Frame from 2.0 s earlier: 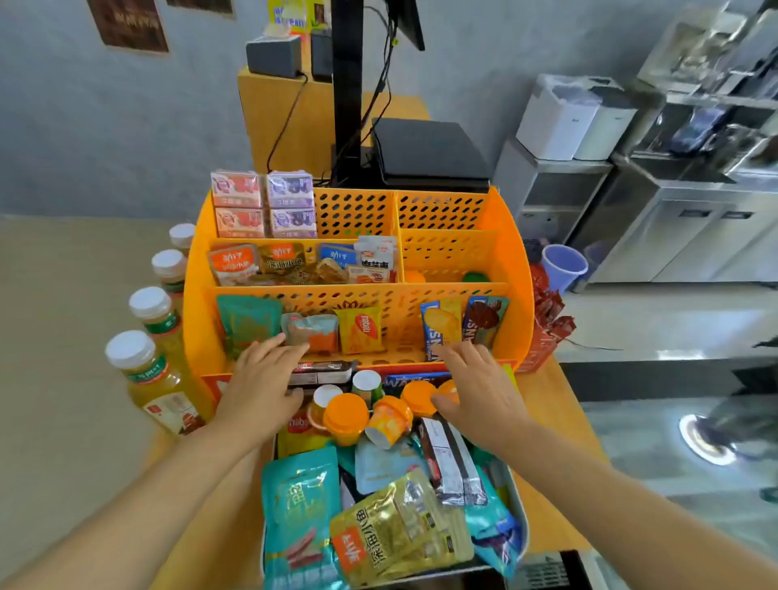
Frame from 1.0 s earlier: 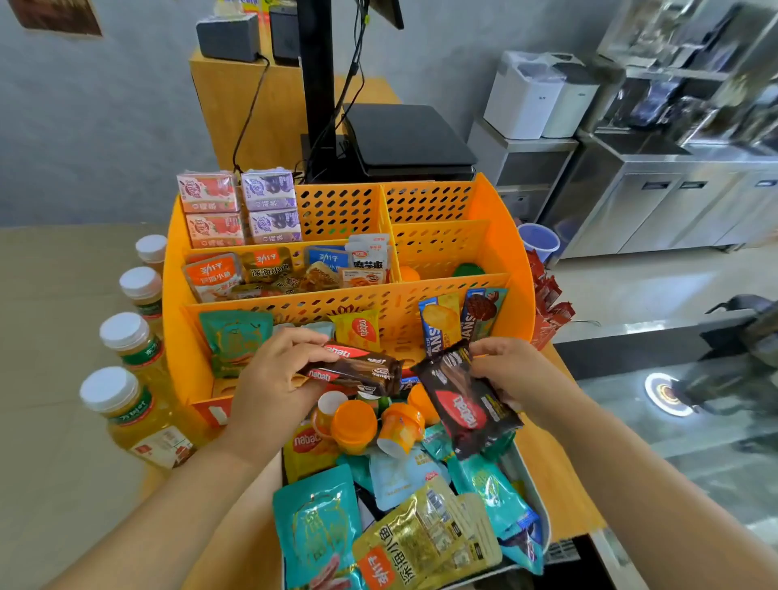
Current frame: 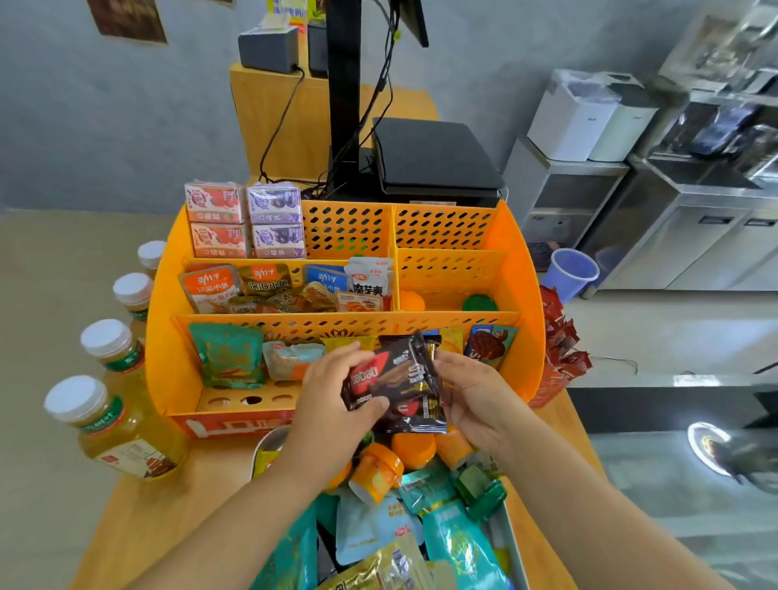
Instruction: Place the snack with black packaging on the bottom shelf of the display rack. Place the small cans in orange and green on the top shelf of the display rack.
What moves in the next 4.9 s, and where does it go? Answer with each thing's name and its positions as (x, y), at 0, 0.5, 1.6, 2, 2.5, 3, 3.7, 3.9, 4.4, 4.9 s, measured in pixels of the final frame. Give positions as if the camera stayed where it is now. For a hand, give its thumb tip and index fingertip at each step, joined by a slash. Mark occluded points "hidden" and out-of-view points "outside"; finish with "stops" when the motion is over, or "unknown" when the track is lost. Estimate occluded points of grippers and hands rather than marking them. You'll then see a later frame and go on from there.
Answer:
black Nabati wafer packet: (387, 371) (387, 365) (386, 354) (407, 370) (408, 368) (400, 369) stops
black Nabati wafer packet: (417, 401) (420, 378) (402, 375) (408, 359) (409, 351) (405, 347) hidden hidden hidden hidden
small orange can: (340, 472) (340, 472) (340, 472) (340, 472) (340, 472) (340, 472) (330, 460) (329, 459) (329, 390) (360, 344)
small orange can: (376, 473) (376, 473) (376, 473) (376, 473) (376, 473) (376, 473) (376, 475) (373, 473) (399, 410) (441, 280)
left hand: (387, 391)/(377, 352) (383, 361)/(368, 342) (388, 369)/(367, 341) (398, 379)/(394, 351) (393, 374)/(383, 343) (393, 361)/(384, 331) (340, 497)/(342, 431) (334, 494)/(343, 432) (315, 380)/(341, 364) (359, 344)/(357, 329)
right hand: (428, 366)/(414, 363) (424, 360)/(415, 350) (402, 383)/(409, 362) (419, 380)/(422, 374) (457, 355)/(469, 342) (457, 348)/(463, 348) (369, 445)/(378, 448) (369, 468)/(402, 470) (399, 389)/(413, 395) (437, 258)/(447, 263)

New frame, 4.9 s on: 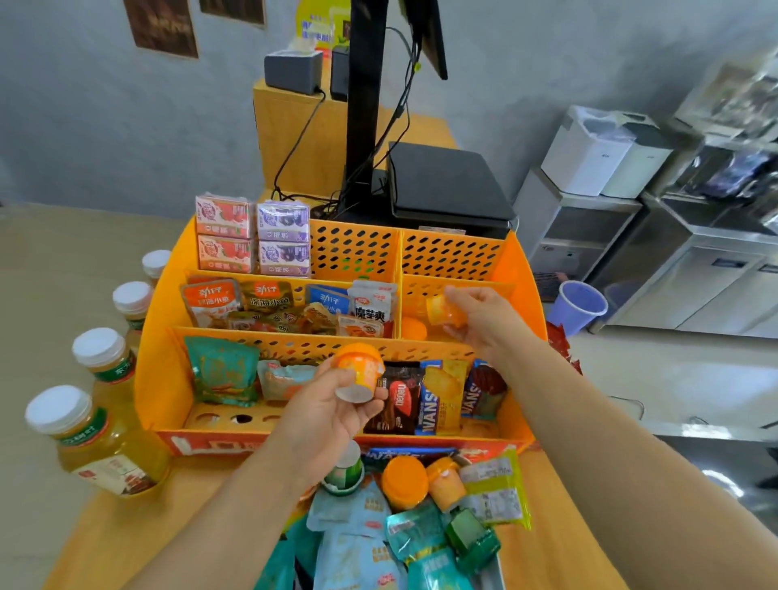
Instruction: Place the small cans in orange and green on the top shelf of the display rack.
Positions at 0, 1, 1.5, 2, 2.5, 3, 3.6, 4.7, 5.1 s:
small orange can: (357, 371) (378, 363) (383, 368) (428, 296) (451, 326) (446, 324) (447, 335) stops
small orange can: (446, 310) (420, 318) stops
small green can: (344, 468) (344, 468) (344, 468) (344, 468) (344, 468) (345, 467) (352, 459) (423, 362) (470, 308)
left hand: (356, 371)/(356, 354) (389, 383)/(369, 341) (391, 390)/(374, 356) (414, 342)/(392, 321) (342, 386)/(345, 374) (361, 471)/(367, 429) (352, 465)/(365, 434) (411, 336)/(425, 359) (403, 334)/(410, 346)
right hand: (443, 288)/(453, 293) (423, 316)/(427, 299) (422, 327)/(423, 315) (437, 277)/(436, 284) (449, 335)/(459, 319) (434, 327)/(454, 322) (447, 356)/(441, 361) (420, 325)/(427, 359) (469, 314)/(467, 285)

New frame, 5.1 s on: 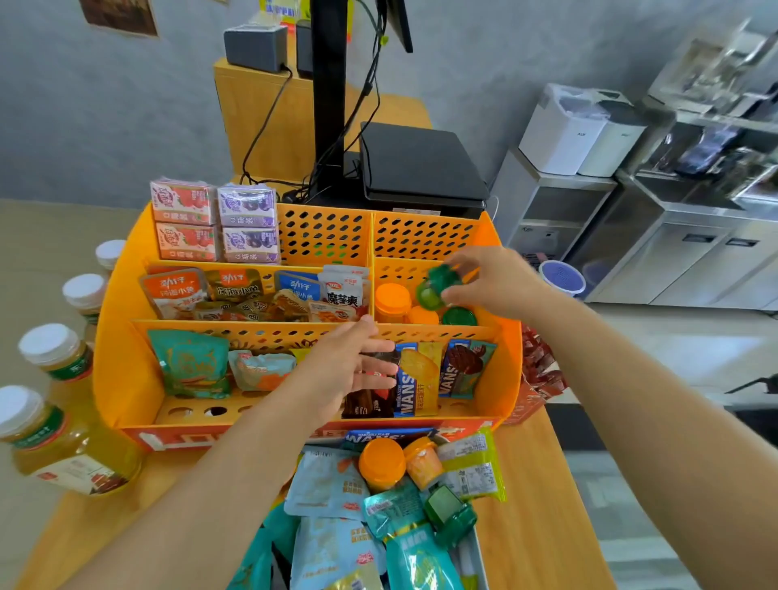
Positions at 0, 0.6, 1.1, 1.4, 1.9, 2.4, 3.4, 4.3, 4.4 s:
small green can: (439, 287) (459, 306) stops
small orange can: (382, 464) (382, 464) (382, 464) (373, 462) (387, 428) (432, 289) hidden (429, 309) (429, 309)
small orange can: (274, 472) (274, 472) (267, 475) (272, 466) (285, 457) (351, 399) (378, 339) (395, 282) (395, 282)
left hand: (373, 317)/(383, 329) (331, 345)/(340, 344) (288, 450)/(283, 441) (285, 472)/(283, 453) (302, 445)/(286, 425) (346, 364)/(354, 370) (352, 326)/(386, 344) (373, 403)/(378, 403) (368, 406)/(373, 406)
right hand: (441, 294)/(438, 265) (464, 308)/(469, 295) (378, 430)/(390, 429) (357, 467)/(388, 443) (387, 408)/(396, 414) (430, 294)/(437, 260) (374, 320)/(365, 306) (418, 379)/(415, 378) (428, 442)/(412, 429)

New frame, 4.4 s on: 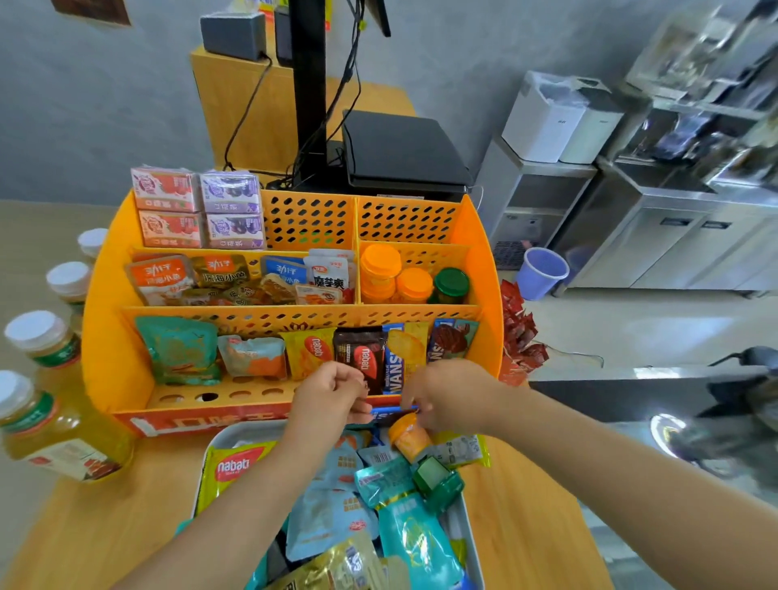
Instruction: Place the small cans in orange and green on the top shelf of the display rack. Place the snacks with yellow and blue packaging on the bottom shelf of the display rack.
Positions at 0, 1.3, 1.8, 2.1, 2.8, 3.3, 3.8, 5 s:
small orange can: (410, 435) (404, 333) (416, 266) stops
small green can: (436, 483) (436, 483) (436, 483) (436, 483) (432, 406) (452, 279) (454, 264) (457, 263)
blue Wans biscuit packet: (388, 415) (388, 415) (388, 415) (388, 415) (388, 415) (388, 415) (388, 415) (399, 350)
yellow Nabati wafer packet: (458, 448) (458, 448) (458, 448) (458, 448) (458, 448) (458, 448) (458, 448) (448, 421)
left hand: (356, 383)/(362, 383) (413, 362)/(378, 310) (377, 363)/(369, 332) (409, 419)/(416, 403) (417, 400)/(433, 419) (373, 356)/(396, 368) (325, 365)/(333, 360) (382, 359)/(387, 348)
right hand: (415, 416)/(400, 404) (410, 318)/(405, 307) (408, 258)/(435, 261) (417, 281)/(434, 266) (447, 355)/(435, 354) (454, 286)/(448, 247) (467, 273)/(443, 238) (458, 420)/(463, 409)

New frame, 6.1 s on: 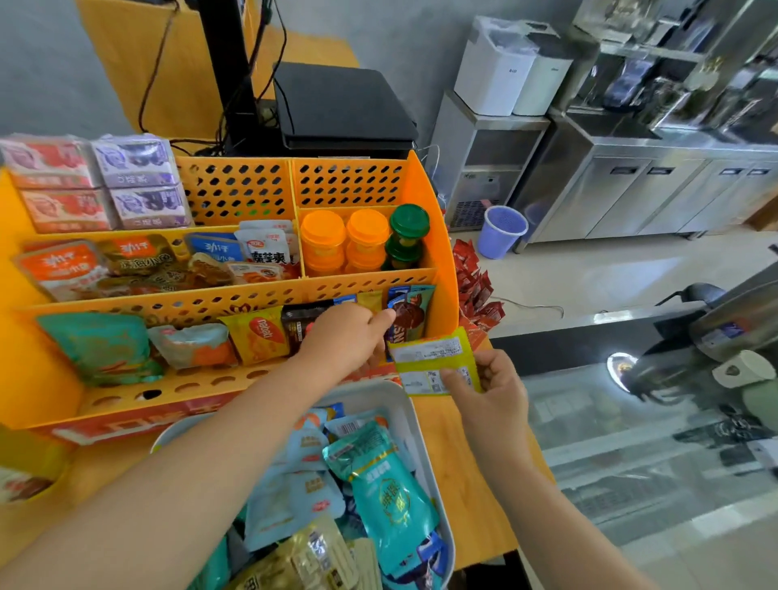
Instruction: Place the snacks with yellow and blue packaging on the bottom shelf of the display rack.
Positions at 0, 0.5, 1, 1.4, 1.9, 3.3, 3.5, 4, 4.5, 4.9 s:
yellow Nabati wafer packet: (434, 364) (238, 329) (108, 414) (89, 413) (145, 375) (256, 347) (260, 348) (260, 346) stops
yellow Nabati wafer packet: (160, 470) (160, 470) (157, 489) (163, 453) (158, 413) (252, 356) (257, 356) stops
left hand: (391, 307)/(377, 352) (256, 334)/(251, 316) (127, 411)/(111, 398) (79, 412)/(86, 395) (134, 385)/(147, 366) (252, 362)/(248, 331) (249, 355)/(237, 325) (251, 358)/(227, 367) (247, 359)/(231, 374) (247, 388)/(232, 383)
right hand: (442, 365)/(456, 358) (291, 407)/(287, 374) (201, 473)/(210, 437) (216, 436)/(207, 420) (223, 381)/(197, 363) (312, 349)/(311, 331) (312, 357)/(302, 348) (300, 358)/(296, 336) (284, 362)/(288, 351) (334, 381)/(323, 375)

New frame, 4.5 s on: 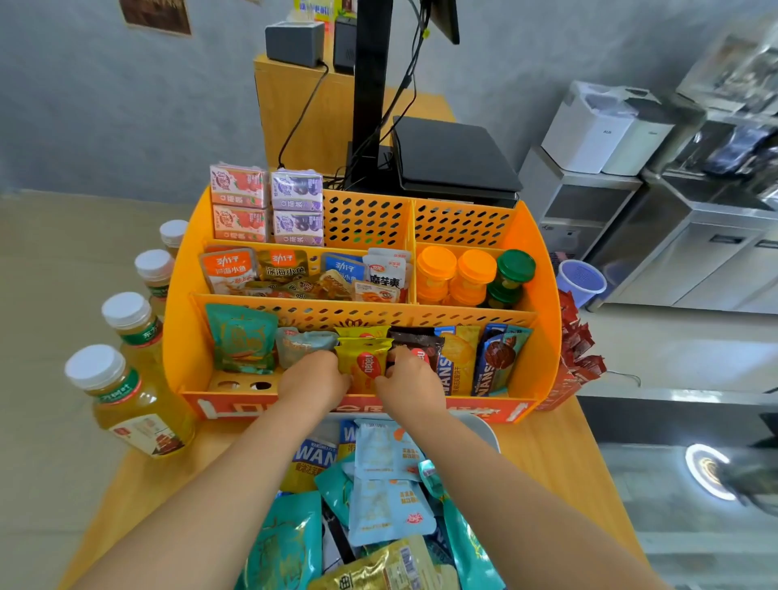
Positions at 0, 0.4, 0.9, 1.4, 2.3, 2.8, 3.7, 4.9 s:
light blue snack packets: (388, 482) (388, 482) (400, 463) (375, 415) (294, 358) (297, 363) (294, 362) (308, 362)
teal snack pouch: (284, 544) (284, 544) (284, 544) (284, 544) (284, 544) (284, 544) (284, 544) (272, 407)
teal snack pouch: (336, 489) (336, 489) (336, 489) (336, 489) (336, 489) (336, 489) (336, 489) (367, 474)
left hand: (349, 370)/(335, 381) (359, 395)/(349, 388) (374, 482)/(404, 441) (370, 404)/(377, 393) (291, 378)/(279, 342) (288, 375)/(262, 376) (271, 373)/(264, 355) (275, 419)/(269, 403)
right hand: (383, 378)/(387, 369) (431, 405)/(421, 397) (429, 467)/(430, 452) (394, 432)/(406, 394) (310, 384)/(304, 353) (305, 392)/(302, 379) (283, 420)/(276, 405) (364, 450)/(369, 444)

